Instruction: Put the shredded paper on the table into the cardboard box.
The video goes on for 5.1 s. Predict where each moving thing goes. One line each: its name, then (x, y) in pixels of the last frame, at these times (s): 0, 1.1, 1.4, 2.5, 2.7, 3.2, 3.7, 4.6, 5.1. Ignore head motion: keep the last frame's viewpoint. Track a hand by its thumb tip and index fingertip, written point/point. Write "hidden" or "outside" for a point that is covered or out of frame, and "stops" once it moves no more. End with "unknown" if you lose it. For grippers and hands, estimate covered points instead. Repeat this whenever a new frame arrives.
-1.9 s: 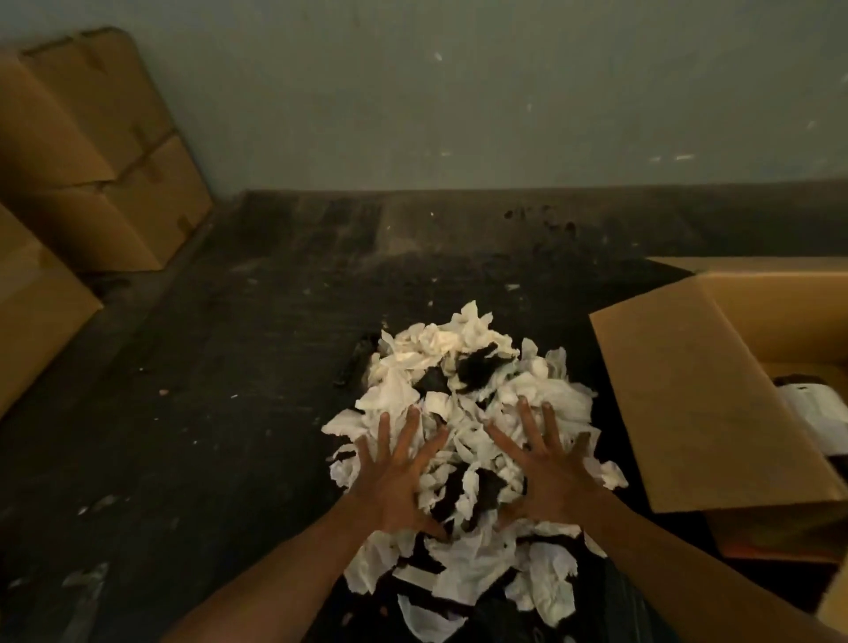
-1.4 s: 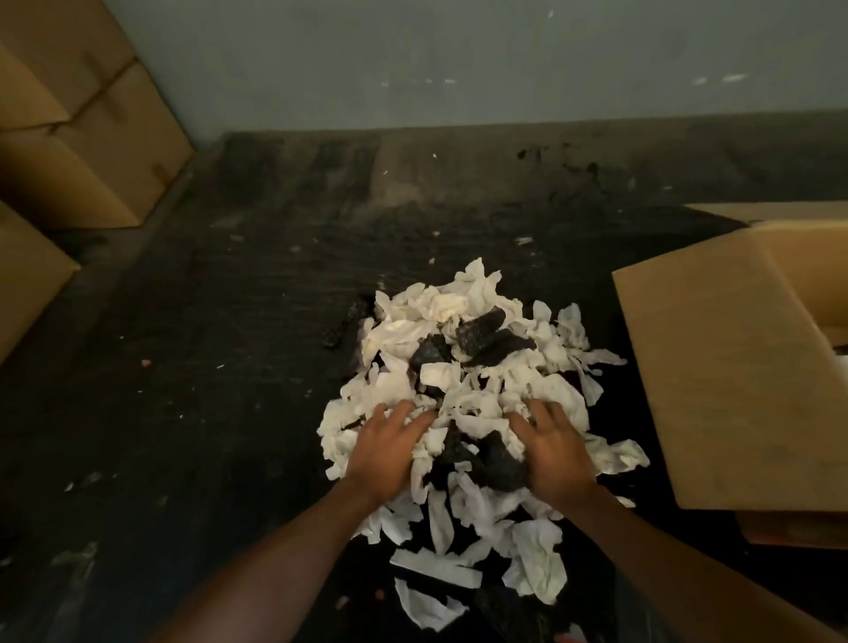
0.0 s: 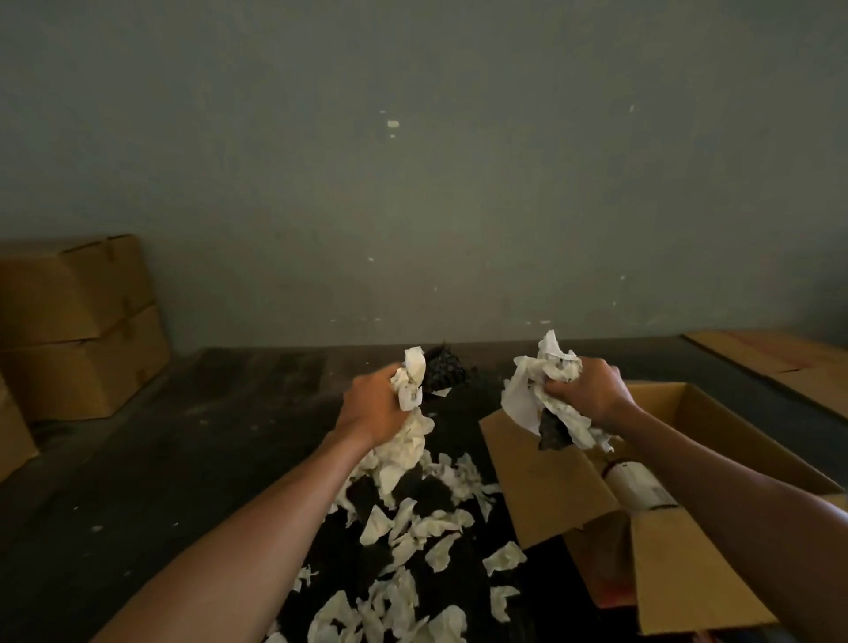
handful of shredded paper: (413, 384) (641, 464) (637, 481) (634, 508) (619, 501) (612, 508) (619, 494) (641, 494) (641, 494)
handful of shredded paper: (543, 391) (678, 428) (673, 443) (685, 489) (678, 486) (676, 483) (687, 485) (689, 492) (689, 492)
left hand: (419, 397)/(420, 387) (657, 442)/(603, 412) (640, 462)/(608, 431) (632, 496)/(618, 499) (606, 486)/(591, 491) (594, 474)/(581, 463) (607, 463)/(594, 459) (647, 471)/(640, 481) (595, 432)/(570, 410)
right hand: (544, 382)/(555, 390) (673, 421)/(647, 401) (676, 447)/(658, 395) (716, 494)/(696, 493) (680, 467)/(666, 464) (640, 443)/(635, 444) (668, 450)/(654, 448) (704, 459)/(678, 458) (626, 437)/(608, 406)

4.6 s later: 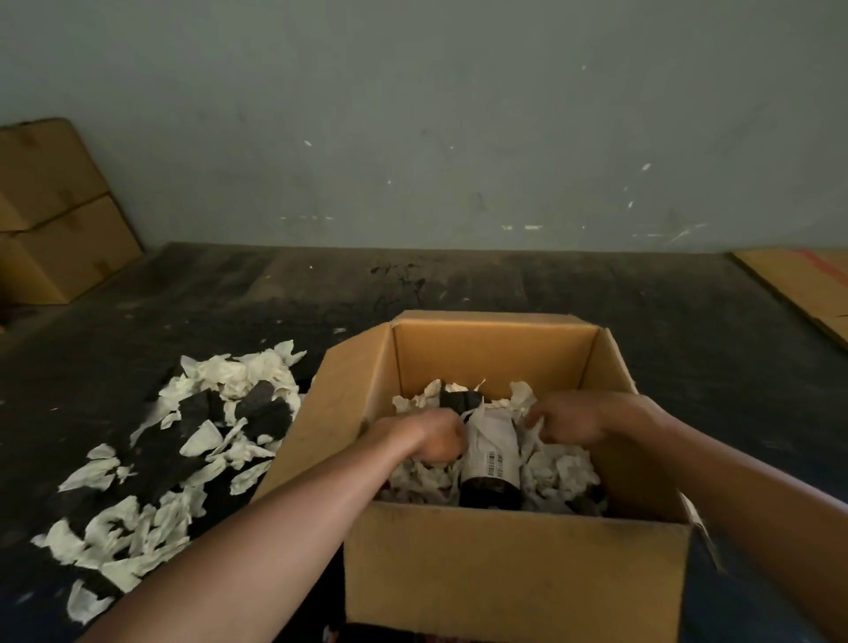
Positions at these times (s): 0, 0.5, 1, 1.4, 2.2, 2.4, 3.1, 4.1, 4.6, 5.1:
handful of shredded paper: hidden hidden hidden hidden hidden hidden (176, 384) (170, 420) (113, 395) outside
handful of shredded paper: hidden hidden hidden hidden hidden hidden (208, 387) (235, 438) (185, 377) (151, 390)
left hand: (459, 439)/(460, 446) (343, 391)/(343, 357) (73, 584)/(60, 503) outside/(36, 613) (75, 499)/(77, 446) (110, 498)/(128, 445) (152, 440)/(198, 374) (180, 437)/(179, 422) (113, 370)/(122, 382) outside/(20, 394)
right hand: (542, 436)/(524, 426) (415, 398)/(428, 353) (126, 575)/(139, 500) outside/(190, 596) (248, 428)/(285, 410) (258, 445)/(294, 433) (191, 440)/(206, 372) (219, 462)/(235, 446) (171, 380)/(179, 397) (142, 371)/(156, 402)

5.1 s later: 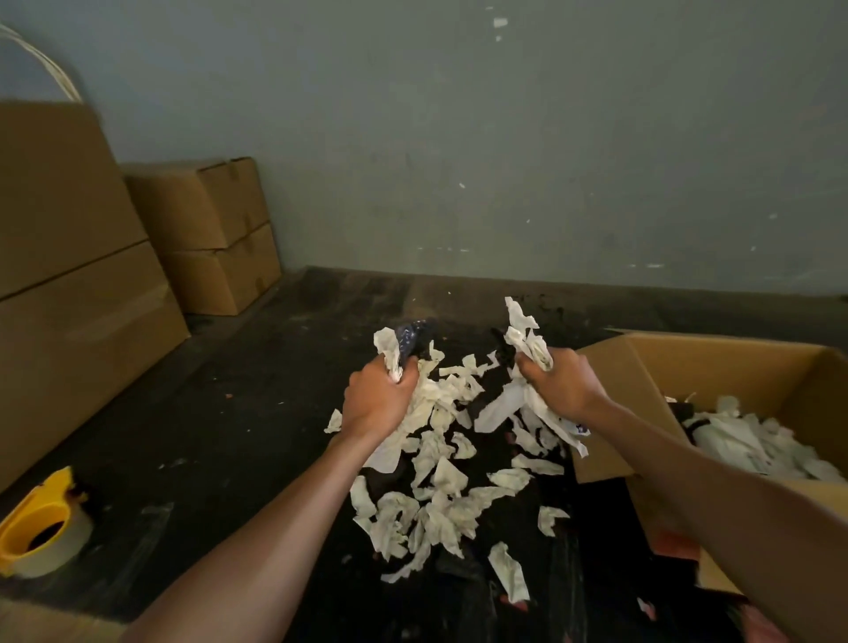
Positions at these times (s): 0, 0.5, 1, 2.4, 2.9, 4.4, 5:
handful of shredded paper: (404, 374) (594, 342) (785, 331) (761, 462) (761, 465) (720, 449) hidden
handful of shredded paper: (527, 371) (728, 343) (831, 352) (809, 450) (801, 429) (795, 443) hidden
left hand: (415, 355)/(409, 371) (597, 320)/(579, 332) (760, 312)/(753, 345) (761, 488)/(719, 465) (750, 454)/(748, 466) (713, 362)/(691, 342) (481, 593)/(433, 525)
right hand: (519, 356)/(531, 382) (715, 336)/(727, 364) (799, 354)/(800, 367) (825, 470)/(787, 453) (804, 433)/(786, 433) (744, 382)/(737, 350) (536, 616)/(523, 525)

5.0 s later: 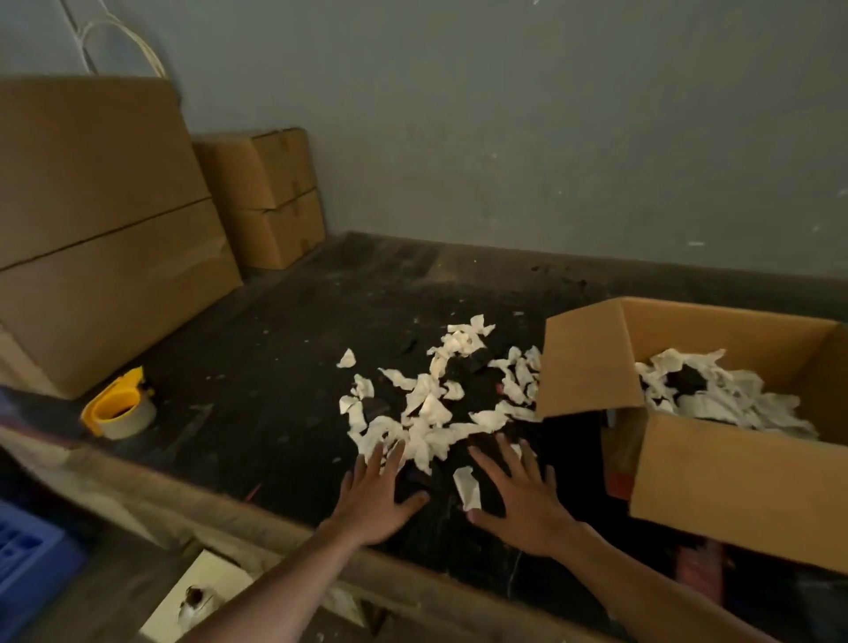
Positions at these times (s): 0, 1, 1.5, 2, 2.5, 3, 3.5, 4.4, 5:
handful of shredded paper: hidden hidden hidden hidden hidden (391, 365) (391, 382) (379, 347) (359, 305)
handful of shredded paper: hidden hidden hidden hidden hidden (439, 355) (436, 382) (447, 335) (474, 294)
left hand: (427, 490)/(400, 436) (356, 393)/(333, 379) (384, 362)/(378, 344) (394, 341)/(385, 325) (408, 335)/(405, 319) (416, 341)/(416, 317) (399, 408)/(405, 369) (372, 365)/(371, 356) (358, 326)/(357, 322)
right hand: (468, 511)/(473, 443) (479, 378)/(497, 366) (456, 365)/(457, 374) (507, 349)/(520, 346) (480, 309)/(493, 313) (425, 315)/(428, 327) (411, 402)/(424, 387) (448, 340)/(452, 353) (473, 294)/(481, 312)

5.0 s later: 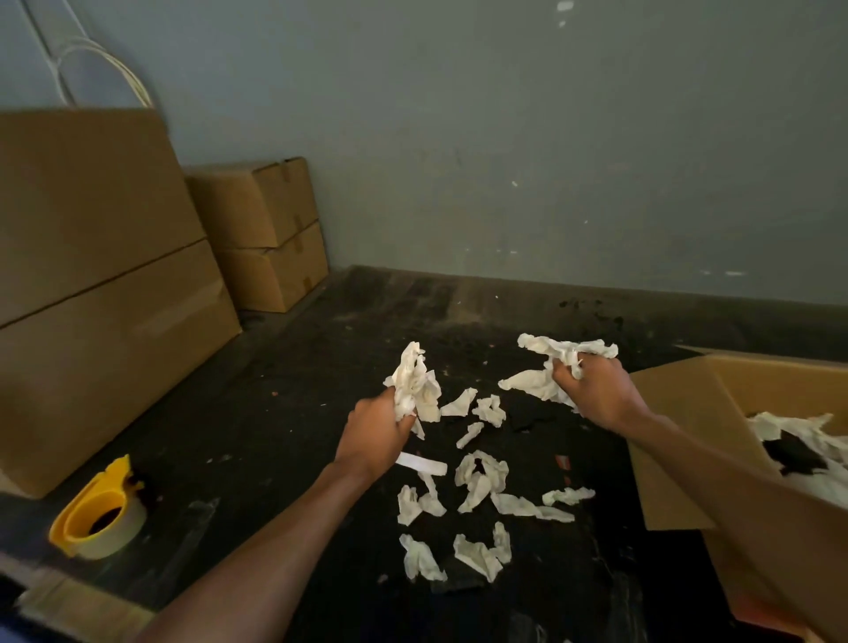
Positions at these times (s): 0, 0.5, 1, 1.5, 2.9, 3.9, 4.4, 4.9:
handful of shredded paper: (412, 384) (519, 401) (822, 338) (839, 437) outside (840, 509) (847, 507) hidden
handful of shredded paper: (556, 367) (720, 418) outside outside outside outside outside hidden
left hand: (410, 410)/(407, 402) (515, 420)/(508, 415) (796, 360)/(774, 357) outside/(767, 414) outside/(833, 508) outside/(814, 578) outside/(830, 389) (621, 471)/(578, 420)
right hand: (553, 365)/(564, 387) (718, 416)/(742, 450) outside outside outside outside outside (693, 477)/(677, 417)

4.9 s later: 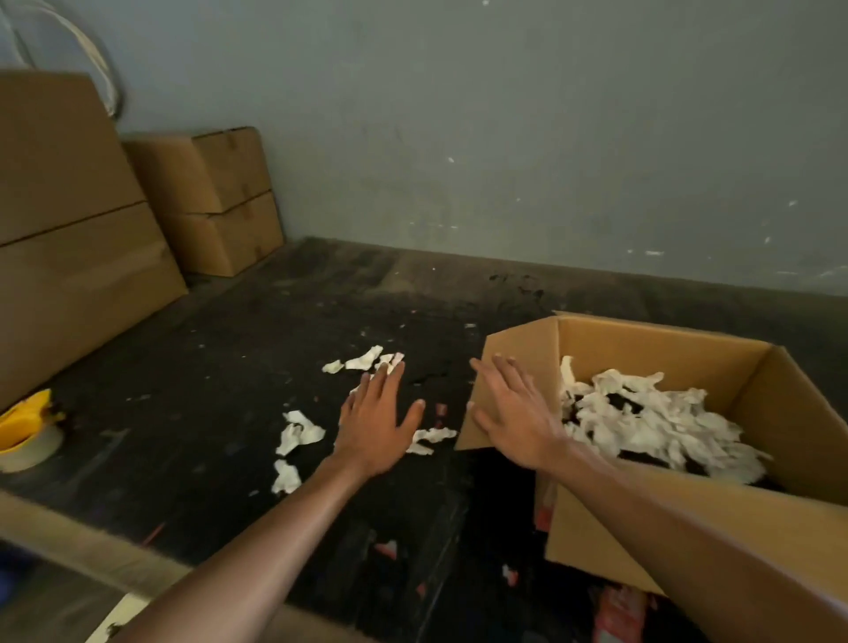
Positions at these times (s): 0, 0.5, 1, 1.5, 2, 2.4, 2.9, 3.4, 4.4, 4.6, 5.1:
small bunch of white paper scraps: (338, 418) (338, 418) (356, 421) (358, 422) (363, 423) (371, 427) (366, 433) (369, 433) (345, 458) (342, 471) (347, 461)
left hand: (420, 398)/(400, 358) (305, 560)/(265, 493) (336, 466)/(304, 412) (328, 435)/(319, 384) (328, 427)/(321, 380) (327, 425)/(319, 378) (340, 442)/(359, 377) (348, 423)/(361, 403) (308, 444)/(330, 419) (299, 454)/(323, 434) (312, 433)/(325, 427)
right hand: (470, 402)/(474, 356) (363, 577)/(396, 496) (342, 451)/(361, 413) (388, 385)/(394, 382) (336, 349)/(350, 332) (371, 374)/(362, 366) (350, 455)/(372, 393) (356, 424)/(373, 414) (339, 477)/(348, 455) (338, 499)/(339, 478) (342, 467)/(349, 456)

